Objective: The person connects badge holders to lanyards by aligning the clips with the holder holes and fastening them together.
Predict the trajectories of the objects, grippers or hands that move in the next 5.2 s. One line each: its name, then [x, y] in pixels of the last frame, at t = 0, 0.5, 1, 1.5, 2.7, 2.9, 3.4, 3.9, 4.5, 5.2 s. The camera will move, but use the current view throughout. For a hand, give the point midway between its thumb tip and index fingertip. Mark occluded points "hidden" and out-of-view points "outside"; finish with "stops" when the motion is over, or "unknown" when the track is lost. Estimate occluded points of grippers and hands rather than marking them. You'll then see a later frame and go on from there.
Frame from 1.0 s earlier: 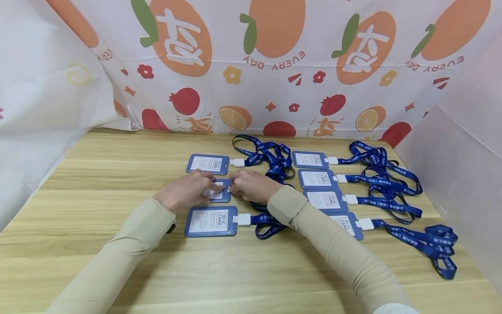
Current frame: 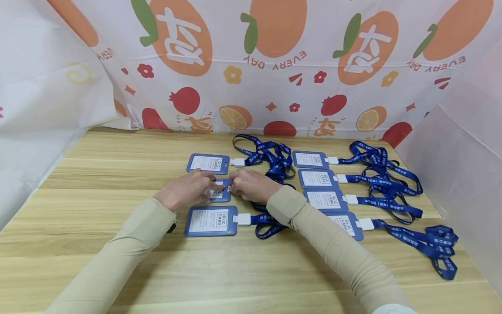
blue lanyard with white clip: [259, 206] [259, 206] [258, 206] [258, 206] [259, 206] [259, 206] [260, 206] [257, 202] [255, 192] [255, 192]
left hand: [202, 197] [203, 197] [203, 197] [203, 196] [202, 197] [202, 197] [203, 198] [204, 188] [200, 177] [198, 170]
right hand: [219, 194] [219, 194] [216, 193] [216, 194] [216, 193] [216, 194] [216, 194] [213, 189] [218, 178] [220, 171]

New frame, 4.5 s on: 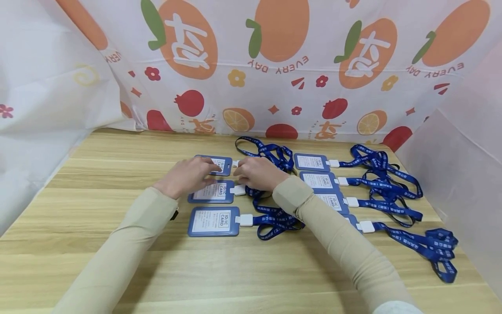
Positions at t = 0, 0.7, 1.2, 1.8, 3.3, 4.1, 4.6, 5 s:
left hand: [204, 178] [201, 171] [203, 169] [205, 167] [206, 169] stops
right hand: [221, 179] [223, 172] [226, 167] [225, 164] [223, 169] stops

